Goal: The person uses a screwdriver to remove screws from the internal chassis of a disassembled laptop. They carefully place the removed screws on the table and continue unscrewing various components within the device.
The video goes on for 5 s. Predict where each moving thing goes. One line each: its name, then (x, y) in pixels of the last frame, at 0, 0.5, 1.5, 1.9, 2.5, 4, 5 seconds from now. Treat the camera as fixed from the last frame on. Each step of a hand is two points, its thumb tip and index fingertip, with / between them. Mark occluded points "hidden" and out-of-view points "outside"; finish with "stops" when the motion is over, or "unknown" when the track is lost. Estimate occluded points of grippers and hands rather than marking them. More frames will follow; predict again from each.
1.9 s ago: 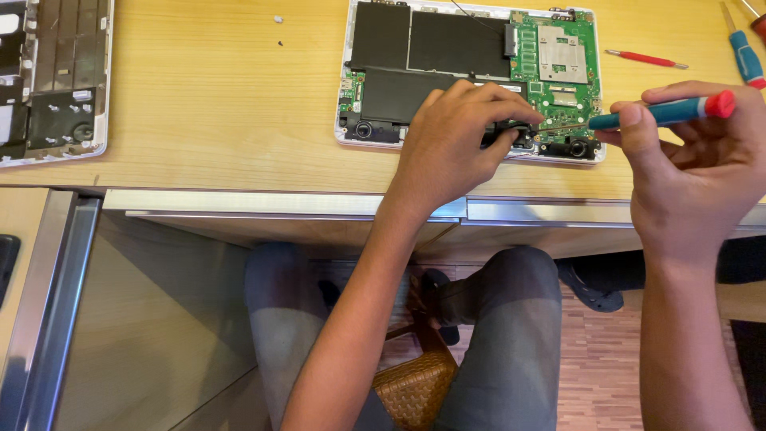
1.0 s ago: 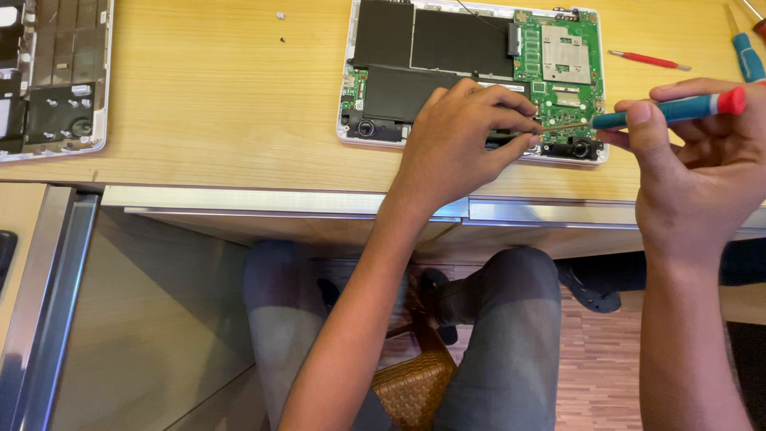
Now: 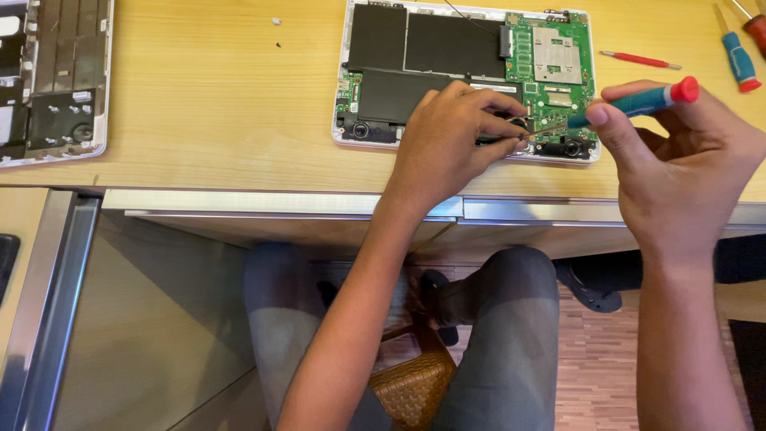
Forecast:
teal precision screwdriver with red cap: (626, 107) (644, 110) (649, 110) (655, 121) (652, 122) (648, 117) (658, 121)
left hand: (525, 143)/(528, 139) (529, 139)/(529, 135) (526, 158)/(539, 110) (524, 173)/(543, 100) (522, 173)/(541, 108) (528, 147)/(537, 132) (528, 114)/(531, 115)
right hand: (587, 104)/(608, 96) (607, 98)/(661, 86) (621, 98)/(665, 87) (629, 107)/(670, 100) (627, 109)/(674, 106) (628, 101)/(666, 102) (691, 110)/(729, 103)

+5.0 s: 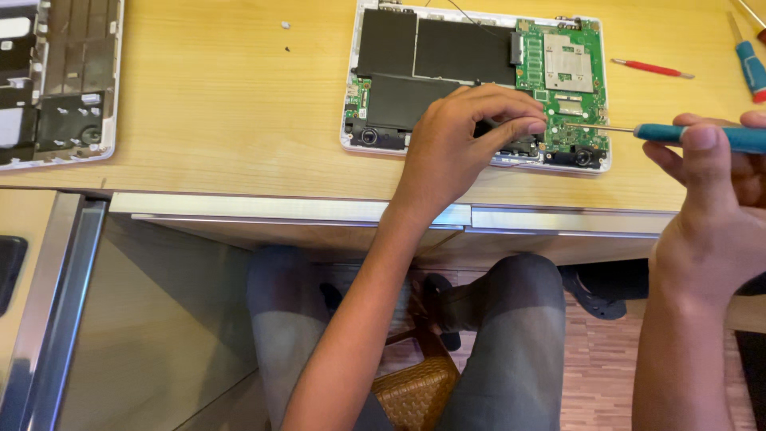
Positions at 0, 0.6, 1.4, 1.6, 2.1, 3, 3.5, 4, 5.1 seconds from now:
teal precision screwdriver with red cap: (670, 134) (691, 119) (682, 107) (685, 109) (679, 108) (672, 104) (664, 111) (628, 108) (623, 114)
left hand: (539, 125)/(542, 126) (534, 118)/(533, 114) (525, 111)/(527, 111) (527, 111)/(528, 112) (525, 113)/(529, 113) (523, 107)/(528, 107) (482, 105)/(516, 94) (479, 104)/(517, 98) (483, 112)/(520, 105)
right hand: (705, 124)/(744, 117) (672, 100)/(713, 103) (656, 86)/(711, 94) (654, 92)/(709, 96) (646, 91)/(683, 92) (643, 95)/(660, 89) (631, 102)/(650, 96) (600, 102)/(617, 97) (591, 106)/(610, 101)

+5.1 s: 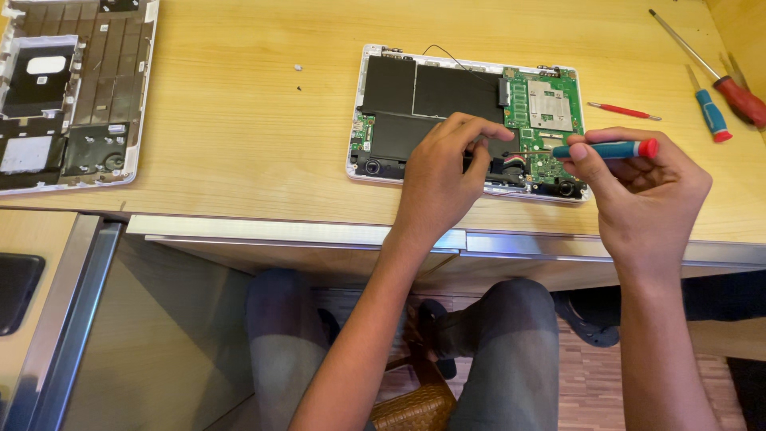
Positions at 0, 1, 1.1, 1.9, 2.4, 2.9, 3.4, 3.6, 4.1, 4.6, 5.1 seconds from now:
teal precision screwdriver with red cap: (600, 151) (596, 150) (595, 149) (601, 151) (612, 146) (610, 145) (618, 153) (619, 152) (598, 156) (590, 142) (613, 138)
left hand: (477, 146)/(509, 141) (480, 147)/(511, 139) (478, 147)/(510, 140) (479, 150)/(510, 143) (486, 153)/(510, 137) (508, 150)/(509, 123) (502, 152)/(510, 131) (502, 154)/(509, 135) (498, 157)/(502, 125) (502, 156)/(498, 121) (510, 147)/(488, 125)
right hand: (572, 143)/(587, 139) (569, 143)/(585, 141) (569, 144)/(584, 140) (574, 139)/(594, 142) (589, 132)/(606, 137) (587, 130)/(603, 137) (592, 137)/(609, 142) (594, 138)/(610, 142) (566, 145)/(588, 140) (563, 148)/(586, 127) (590, 137)/(622, 122)

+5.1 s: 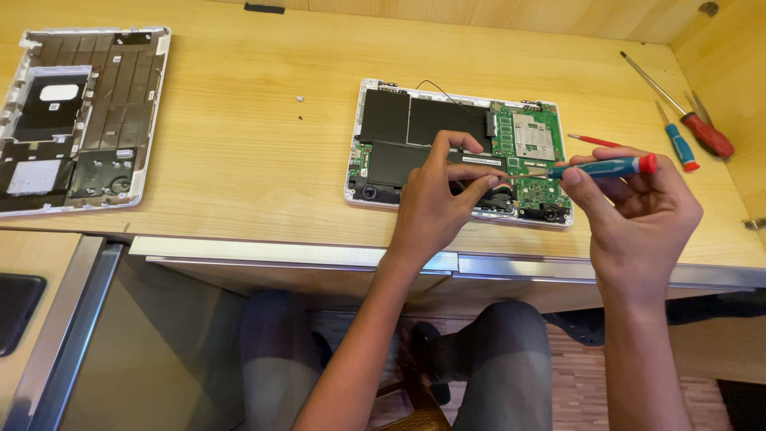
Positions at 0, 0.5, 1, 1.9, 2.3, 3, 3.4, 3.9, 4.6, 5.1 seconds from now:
teal precision screwdriver with red cap: (589, 170) (584, 171) (590, 171) (564, 174) (568, 171) (561, 130) (543, 186) (531, 177) (542, 185) (510, 168)
left hand: (497, 176)/(476, 156) (488, 173)/(477, 146) (491, 169)/(484, 132) (470, 162)/(478, 138) (470, 163)/(478, 139) (477, 168)/(485, 149) (472, 171)/(487, 153) (453, 186)/(489, 166) (453, 183)/(484, 175) (448, 184)/(480, 158)
right hand: (569, 169)/(596, 156) (564, 177)/(587, 165) (576, 175)/(599, 165) (546, 179)/(567, 166) (550, 176)/(569, 165) (547, 134)/(556, 120) (512, 198)/(507, 183) (505, 193)/(516, 181) (508, 198)/(516, 193) (490, 177)/(500, 182)

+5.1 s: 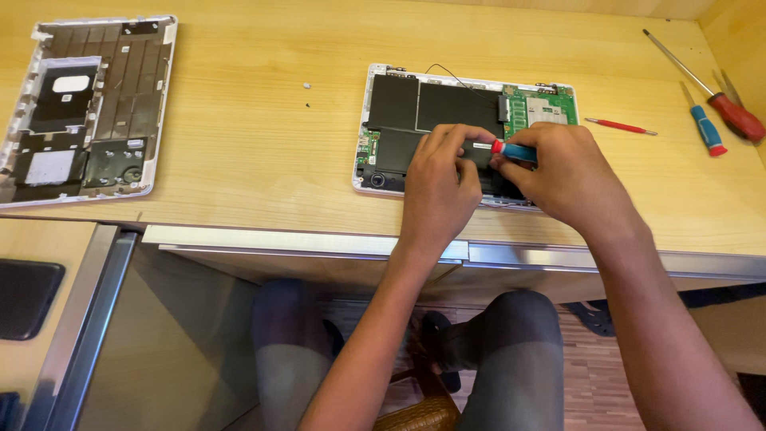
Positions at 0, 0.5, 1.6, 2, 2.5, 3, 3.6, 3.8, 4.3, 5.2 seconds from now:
teal precision screwdriver with red cap: (522, 153) (577, 129) (557, 155) (593, 170) (609, 211) (608, 184) (590, 178) (587, 178) (578, 181) (605, 182)
left hand: (457, 170)/(490, 143) (487, 152)/(499, 129) (504, 156)/(509, 146) (497, 156)/(504, 151) (490, 152)/(499, 159) (490, 150)/(501, 157) (488, 151)/(498, 156) (487, 151)/(498, 156) (487, 148)/(498, 152) (499, 160)/(513, 158)
right hand: (501, 162)/(511, 168) (529, 132)/(532, 144) (539, 147)/(526, 153) (580, 157)/(560, 167) (645, 176)/(606, 181) (645, 182)/(619, 176) (626, 173)/(599, 171) (618, 175)/(595, 171) (585, 169)/(582, 169) (587, 179)/(615, 170)

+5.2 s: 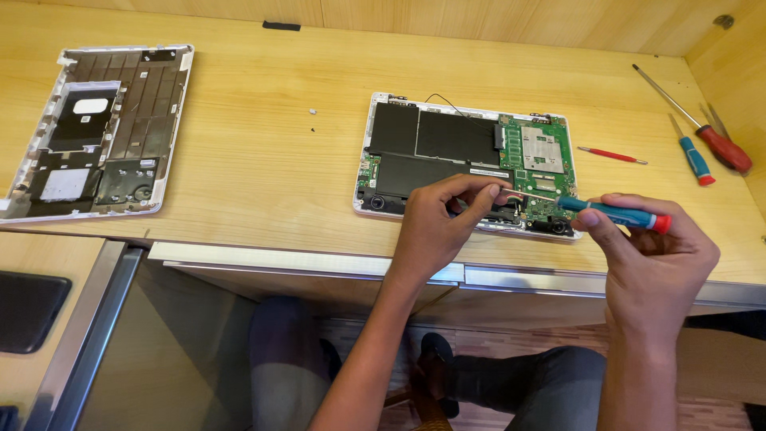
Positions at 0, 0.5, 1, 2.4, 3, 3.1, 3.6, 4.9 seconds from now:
teal precision screwdriver with red cap: (596, 211) (592, 205) (585, 203) (574, 184) (552, 171) (551, 171) (554, 175) (668, 223)
left hand: (494, 187)/(507, 186) (492, 186)/(507, 184) (488, 178)/(503, 177) (472, 172)/(493, 164) (434, 157)/(477, 144) (432, 157)/(477, 145) (431, 158)/(473, 143) (458, 166)/(484, 166)
right hand: (579, 208)/(605, 199) (570, 205)/(600, 195) (586, 206)/(593, 189) (564, 184)/(578, 171) (542, 171)/(560, 155) (542, 171)/(560, 155) (543, 172)/(559, 158) (663, 210)/(668, 220)

